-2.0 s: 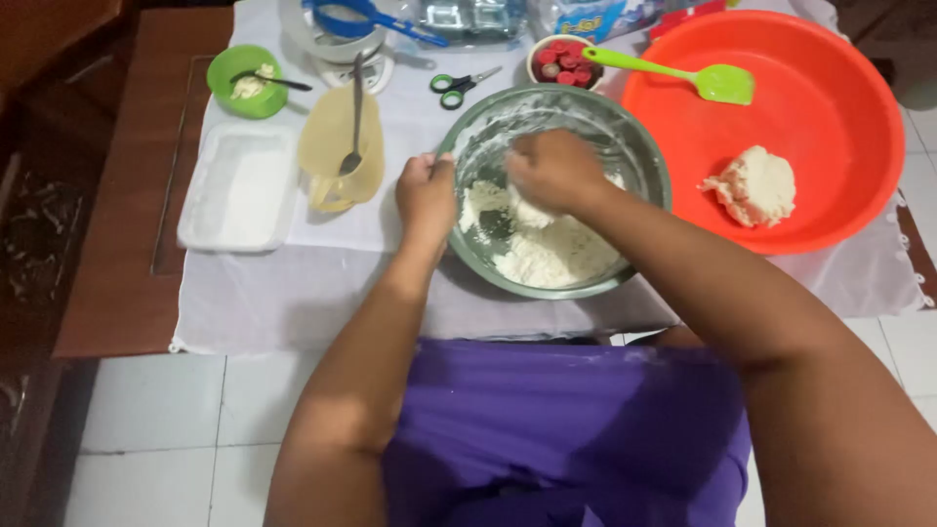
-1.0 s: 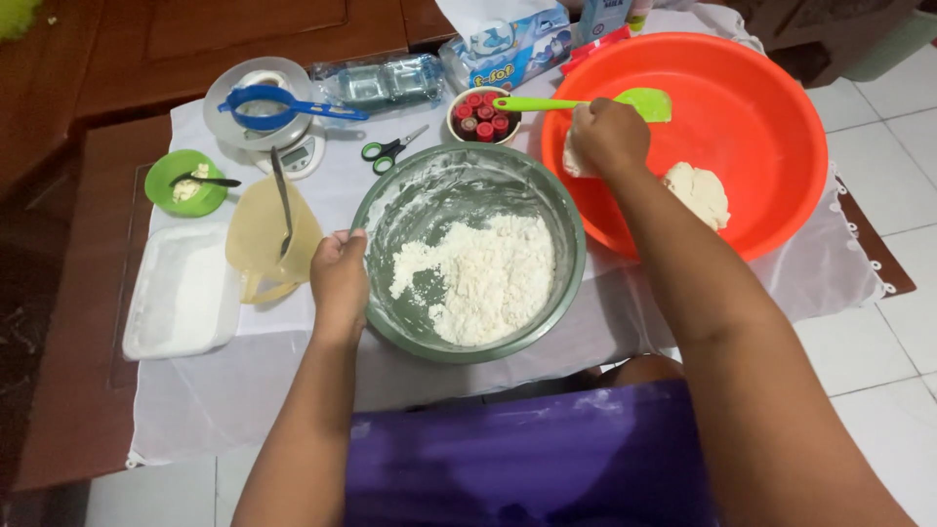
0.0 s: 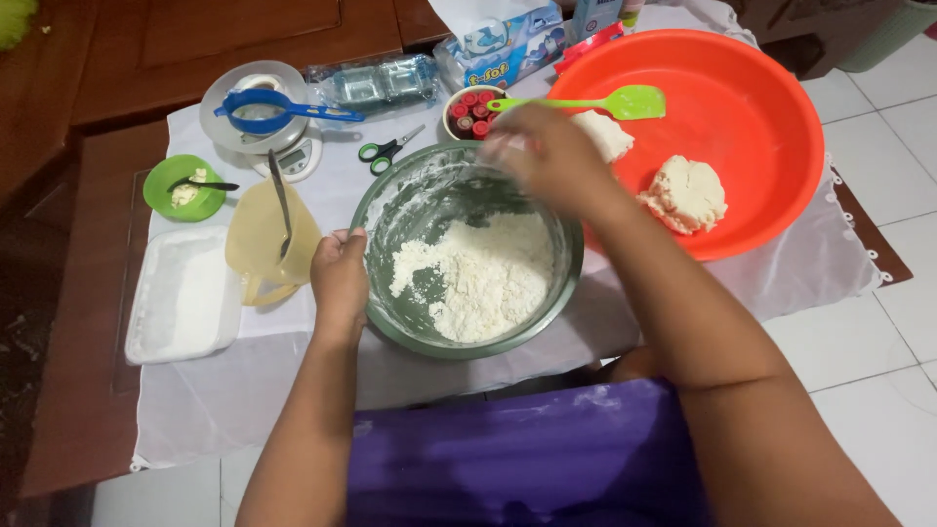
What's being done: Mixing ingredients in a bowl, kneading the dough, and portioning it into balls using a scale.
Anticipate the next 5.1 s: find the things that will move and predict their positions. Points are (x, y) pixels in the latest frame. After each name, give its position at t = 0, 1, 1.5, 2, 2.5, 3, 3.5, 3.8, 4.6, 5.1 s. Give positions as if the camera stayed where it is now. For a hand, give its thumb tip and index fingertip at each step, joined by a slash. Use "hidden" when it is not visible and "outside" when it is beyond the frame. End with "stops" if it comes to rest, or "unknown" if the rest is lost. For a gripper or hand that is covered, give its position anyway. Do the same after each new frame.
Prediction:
gray-green mixing bowl: (467, 249) (465, 252) (471, 246) (470, 266) (464, 265) (466, 263) (474, 264) (470, 264) (481, 266) (478, 270)
crumbly white dough mixture: (486, 274) (486, 274) (486, 274) (474, 301) (474, 318) (492, 311) (493, 305) (479, 296) (484, 295) (475, 303)
left hand: (359, 231)/(358, 234) (371, 287)/(347, 265) (376, 293)/(346, 247) (368, 274)/(358, 247) (366, 256)/(364, 232) (371, 255)/(369, 232) (376, 261)/(376, 234) (371, 255)/(369, 235) (378, 252)/(376, 233) (378, 250)/(376, 231)
right hand: (501, 160)/(493, 133) (488, 247)/(492, 215) (499, 243)/(499, 210) (472, 240)/(474, 211) (417, 289)/(402, 293) (472, 338)/(413, 292) (467, 329)/(429, 277) (435, 309)/(408, 268) (399, 291)/(413, 285) (426, 330)/(415, 307)

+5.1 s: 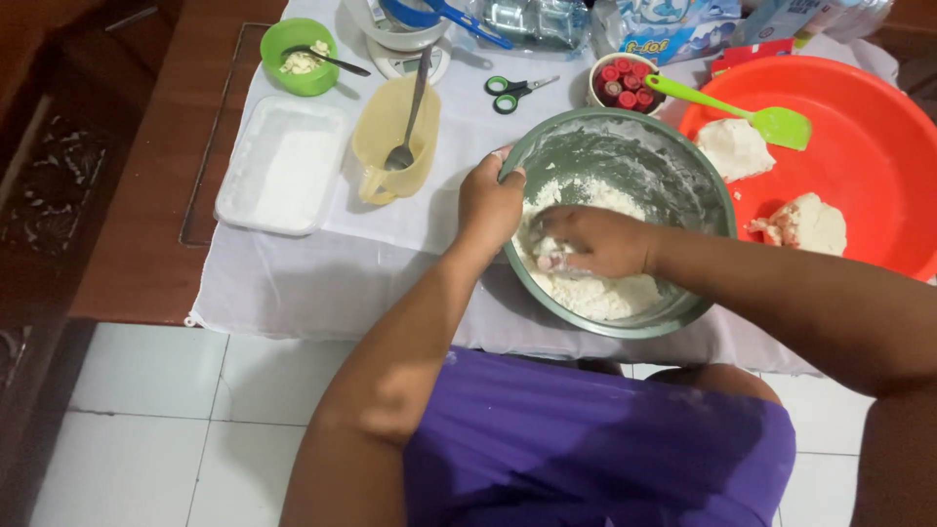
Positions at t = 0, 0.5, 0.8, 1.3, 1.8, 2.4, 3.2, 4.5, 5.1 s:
crumbly white dough mixture: (589, 255) (590, 246) (587, 252) (586, 264) (588, 250) (584, 244) (575, 257) (573, 268) (585, 256)
left hand: (522, 170)/(516, 151) (525, 166)/(519, 147) (522, 172)/(514, 153) (511, 178)/(515, 157) (518, 176)/(517, 155) (508, 172)/(511, 150) (501, 198)/(501, 159) (502, 188)/(503, 160) (510, 179)/(504, 151)
right hand: (546, 265)/(531, 240) (519, 257)/(527, 238) (527, 230)/(529, 216) (542, 226)/(527, 225) (520, 241)/(533, 248) (561, 291)/(542, 265) (557, 209)/(569, 202) (534, 237)/(559, 233) (517, 236)/(519, 250)

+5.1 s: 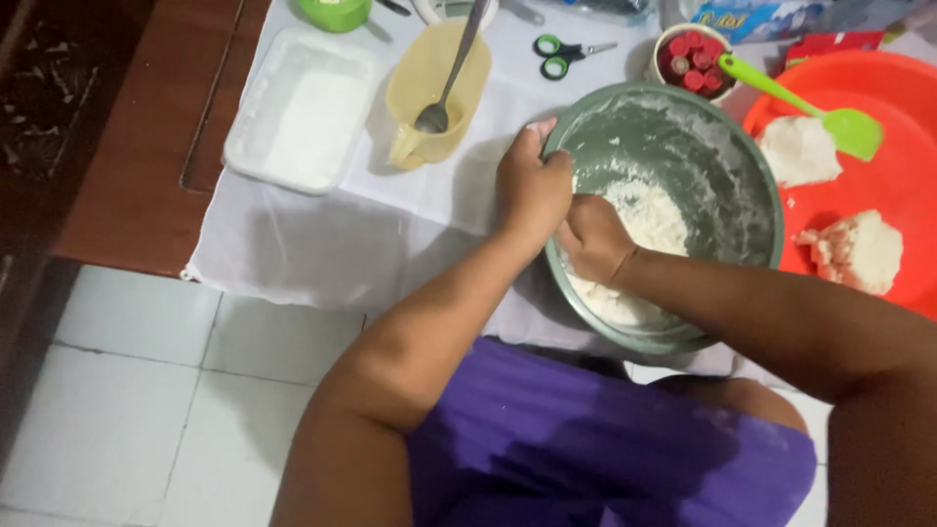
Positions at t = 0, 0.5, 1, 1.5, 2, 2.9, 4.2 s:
gray-green mixing bowl: (662, 217) (656, 215) (661, 217) (663, 208) (665, 227) (663, 220) (657, 237)
crumbly white dough mixture: (627, 249) (624, 265) (627, 244) (627, 250) (654, 272) (654, 272) (613, 266)
left hand: (559, 153)/(556, 118) (561, 157)/(561, 124) (566, 151)/(564, 120) (567, 148)/(562, 114) (578, 151)/(565, 129) (564, 172)/(532, 130) (551, 180)/(567, 128)
right hand: (555, 217)/(552, 231) (587, 249)/(592, 219) (562, 274)/(564, 260) (633, 208)/(635, 178) (679, 195)/(684, 169) (691, 193)/(690, 184) (619, 219)/(607, 181)

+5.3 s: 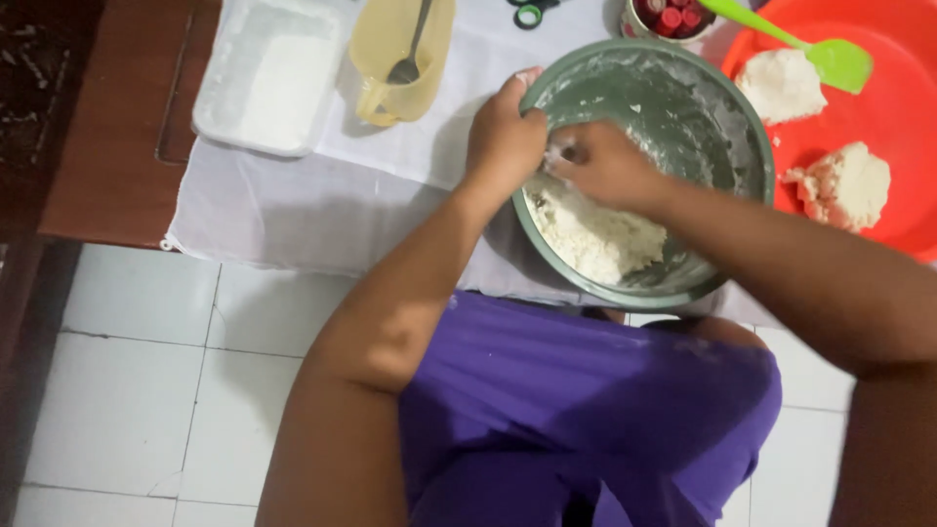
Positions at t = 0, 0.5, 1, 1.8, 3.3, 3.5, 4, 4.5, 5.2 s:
crumbly white dough mixture: (591, 222) (611, 205) (603, 215) (612, 200) (599, 215) (603, 206) (615, 190) (602, 204) (615, 195)
right hand: (556, 170)/(555, 172) (546, 220)/(544, 193) (548, 151)/(555, 160) (533, 158)/(530, 153) (581, 139)/(597, 130) (589, 114)/(574, 125) (539, 156)/(532, 156) (536, 144)/(555, 173) (534, 218)/(531, 203)

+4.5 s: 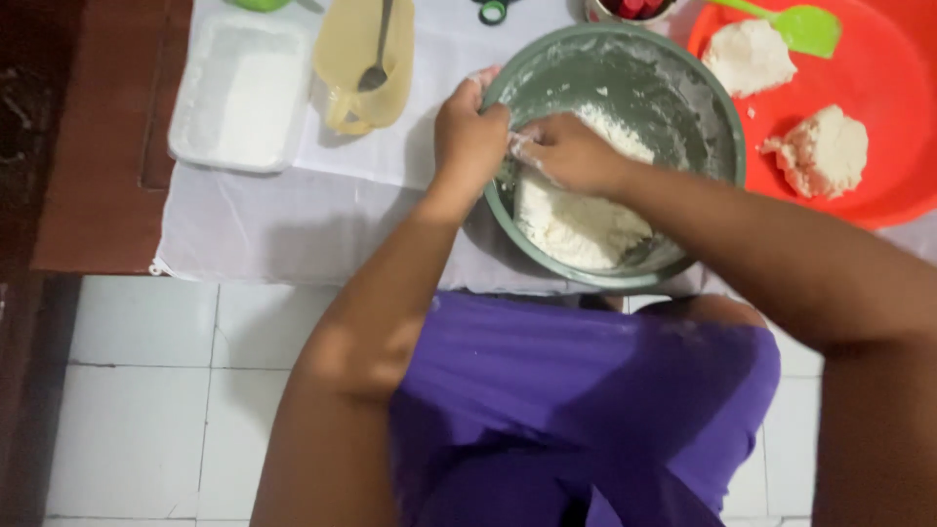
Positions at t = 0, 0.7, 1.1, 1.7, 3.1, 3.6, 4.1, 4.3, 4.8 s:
crumbly white dough mixture: (583, 198) (595, 187) (590, 189) (593, 177) (604, 193) (604, 183) (597, 196) (601, 205) (616, 211)
left hand: (495, 113)/(498, 74) (506, 109)/(507, 65) (498, 111)/(498, 73) (512, 103)/(513, 64) (516, 111)/(515, 72) (509, 104)/(509, 63) (512, 112)/(512, 70) (514, 112)/(513, 64) (496, 136)/(476, 122)
right hand: (510, 144)/(533, 171) (516, 218)/(513, 203) (558, 220)/(548, 184) (557, 224)/(549, 207) (531, 162)/(532, 184) (538, 246)/(533, 221) (525, 184)/(539, 182) (583, 184)/(578, 154) (639, 157)/(640, 129)

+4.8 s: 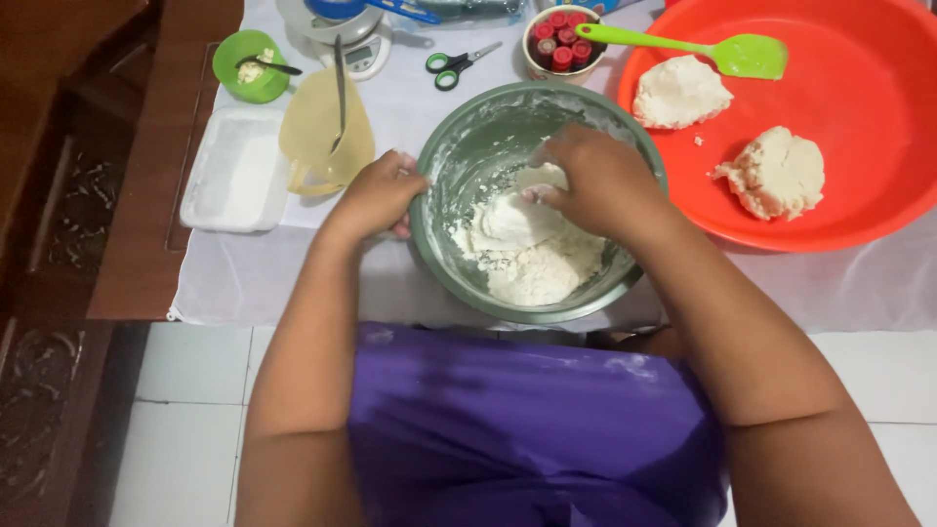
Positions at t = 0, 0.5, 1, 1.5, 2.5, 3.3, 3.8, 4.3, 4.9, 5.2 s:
crumbly white dough mixture: (530, 243) (529, 236) (518, 235) (527, 239) (534, 230) (520, 226) (528, 229) (511, 243) (536, 230) (535, 252)
left hand: (427, 188)/(418, 178) (435, 214)/(418, 190) (420, 189)/(406, 143) (418, 163)/(381, 127) (427, 179)/(429, 172) (429, 186)/(433, 176) (433, 182)/(435, 176) (435, 186)/(437, 180) (436, 185)/(436, 177) (439, 192)/(437, 184)
right hand: (540, 194)/(541, 169) (532, 202)/(538, 166) (538, 204)/(540, 175) (556, 201)/(542, 171) (458, 244)/(466, 238) (488, 274)/(479, 261) (460, 256)/(492, 245) (469, 242)/(466, 237) (469, 245)/(472, 244) (486, 246)/(497, 235)

